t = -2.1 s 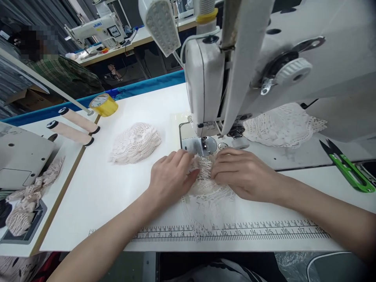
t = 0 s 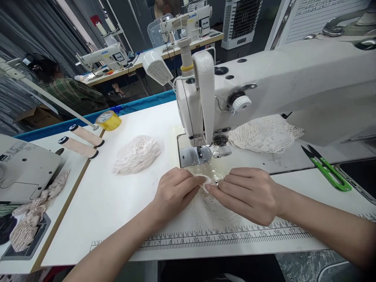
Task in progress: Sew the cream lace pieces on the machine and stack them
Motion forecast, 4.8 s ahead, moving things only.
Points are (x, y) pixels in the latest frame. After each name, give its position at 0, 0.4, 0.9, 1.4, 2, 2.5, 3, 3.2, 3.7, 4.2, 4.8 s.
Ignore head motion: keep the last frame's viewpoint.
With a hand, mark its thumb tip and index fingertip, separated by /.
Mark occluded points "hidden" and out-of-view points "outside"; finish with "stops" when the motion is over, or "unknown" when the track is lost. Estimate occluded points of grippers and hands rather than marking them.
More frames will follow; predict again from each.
cream lace piece: (211, 204) (212, 204) (234, 213) (229, 197) (226, 189) (222, 190) (222, 185) (221, 185) (222, 181) (215, 172) (208, 163)
left hand: (199, 180)/(206, 179) (197, 179)/(202, 178) (212, 197)/(206, 203) (204, 184)/(209, 174) (203, 181)/(206, 167) (202, 178)/(206, 165) (203, 177)/(206, 164) (204, 176)/(206, 164) (205, 176)/(205, 163) (205, 176)/(205, 160) (199, 159)/(203, 164)
right hand: (218, 191)/(210, 195) (217, 192)/(210, 197) (214, 186)/(219, 192) (207, 160)/(206, 161) (221, 150)/(220, 152) (208, 165)/(205, 158) (210, 163)/(212, 161) (210, 161)/(210, 158) (211, 160)/(210, 157) (213, 157)/(210, 157) (209, 160)/(208, 158)

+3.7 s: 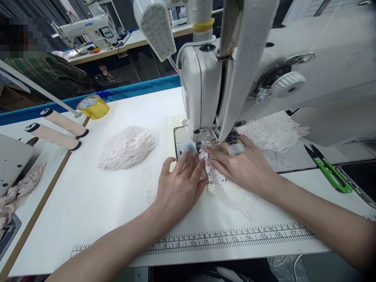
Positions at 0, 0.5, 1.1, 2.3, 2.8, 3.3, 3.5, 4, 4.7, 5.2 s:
cream lace piece: (222, 180) (216, 170) (208, 160) (209, 153) (206, 153) (204, 152) (204, 152) (206, 159) (192, 155) (182, 148)
left hand: (204, 175)/(205, 160) (205, 175)/(205, 157) (199, 155)/(202, 160) (200, 172)/(203, 163) (200, 170)/(202, 160) (197, 165)/(199, 156) (198, 164)/(199, 155) (199, 165)/(202, 156) (183, 163)/(189, 153) (200, 172)/(204, 160)
right hand: (211, 157)/(209, 153) (214, 154)/(210, 153) (209, 158)/(207, 154) (213, 159)/(205, 161) (208, 166)/(203, 159) (207, 165)/(202, 156) (208, 163)/(202, 155) (212, 156)/(204, 150) (231, 152)/(216, 159) (222, 159)/(205, 160)

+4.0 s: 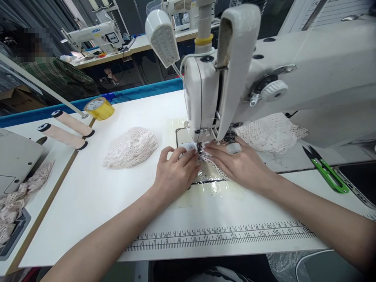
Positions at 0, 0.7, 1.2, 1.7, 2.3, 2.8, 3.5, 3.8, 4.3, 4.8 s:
cream lace piece: (207, 158) (196, 153) (188, 146) (185, 145) (186, 147) (195, 157) (185, 148) (184, 147) (181, 144) (180, 144)
left hand: (200, 165)/(203, 156) (185, 163)/(190, 153) (201, 171)/(205, 159) (205, 175)/(204, 158) (195, 169)/(200, 167) (198, 159)/(200, 152) (198, 171)/(203, 162) (199, 170)/(204, 162) (198, 166)/(203, 158) (198, 169)/(203, 161)
right hand: (213, 156)/(205, 150) (231, 152)/(217, 159) (222, 159)/(206, 159) (223, 159)/(207, 159) (214, 162)/(205, 160) (207, 150)/(207, 152) (208, 166)/(204, 167) (207, 168)/(203, 166) (207, 165)/(203, 162) (208, 164)/(204, 161)

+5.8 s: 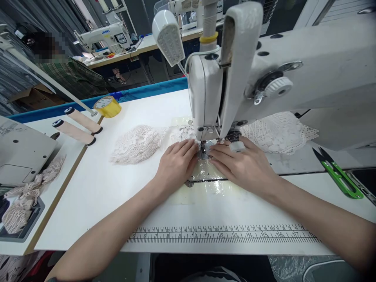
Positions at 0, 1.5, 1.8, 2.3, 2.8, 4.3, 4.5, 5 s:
cream lace piece: (179, 136) (137, 141) stops
cream lace piece: (277, 132) (277, 132) (277, 132) (270, 128) (266, 129) (197, 194) stops
left hand: (195, 157)/(199, 145) (120, 133)/(123, 128) (130, 137)/(129, 138) (205, 170)/(193, 179) (200, 173)/(193, 179) (196, 170)/(193, 175) (199, 172)/(198, 173) (199, 174)/(203, 172)
right hand: (213, 158)/(210, 152) (153, 126)/(150, 125) (178, 167)/(172, 168) (255, 141)/(258, 142) (265, 137)/(261, 142) (211, 173)/(205, 169) (212, 174)/(206, 173) (213, 176)/(208, 174)

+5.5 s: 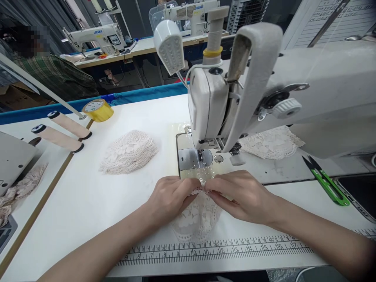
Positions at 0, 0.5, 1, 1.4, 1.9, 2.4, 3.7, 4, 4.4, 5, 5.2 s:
cream lace piece: (196, 213) (196, 210) (200, 232) (206, 204) (206, 201) (204, 189) (203, 180) (204, 178) (205, 173) (208, 167) (210, 167)
left hand: (197, 187)/(198, 187) (190, 187)/(205, 180) (208, 206)/(206, 209) (200, 184)/(202, 174) (204, 193)/(206, 185) (206, 189)/(207, 172) (207, 182)/(205, 166) (206, 181)/(205, 163) (204, 203)/(196, 192) (201, 175)/(198, 179) (204, 174)/(189, 184)
right hand: (212, 189)/(206, 193) (217, 199)/(210, 209) (217, 202)/(221, 213) (205, 170)/(206, 175) (201, 173)/(193, 158) (218, 173)/(209, 164) (220, 166)/(211, 158) (220, 164)/(210, 155) (220, 191)/(221, 190) (216, 168)/(208, 169) (216, 165)/(209, 167)

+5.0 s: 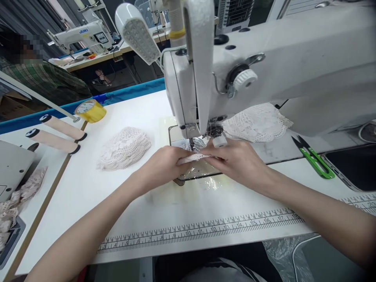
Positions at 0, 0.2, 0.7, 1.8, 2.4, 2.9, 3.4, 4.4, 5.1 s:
cream lace piece: (195, 153) (196, 152) (193, 158) (190, 149) (191, 147) (184, 146) (183, 142) (182, 139) (180, 137)
left hand: (192, 163)/(190, 166) (194, 161)/(180, 171) (192, 177)/(200, 168) (189, 161)/(197, 152) (189, 151)/(192, 161) (191, 168)/(198, 159) (192, 168)/(196, 157) (192, 167)/(194, 155) (192, 163)/(193, 150)
right hand: (205, 154)/(199, 156) (205, 152)/(199, 154) (209, 163)/(202, 172) (206, 151)/(199, 155) (198, 149)/(198, 150) (202, 155)/(199, 158) (205, 154)/(199, 157) (200, 155)/(199, 149) (200, 154)/(196, 143)

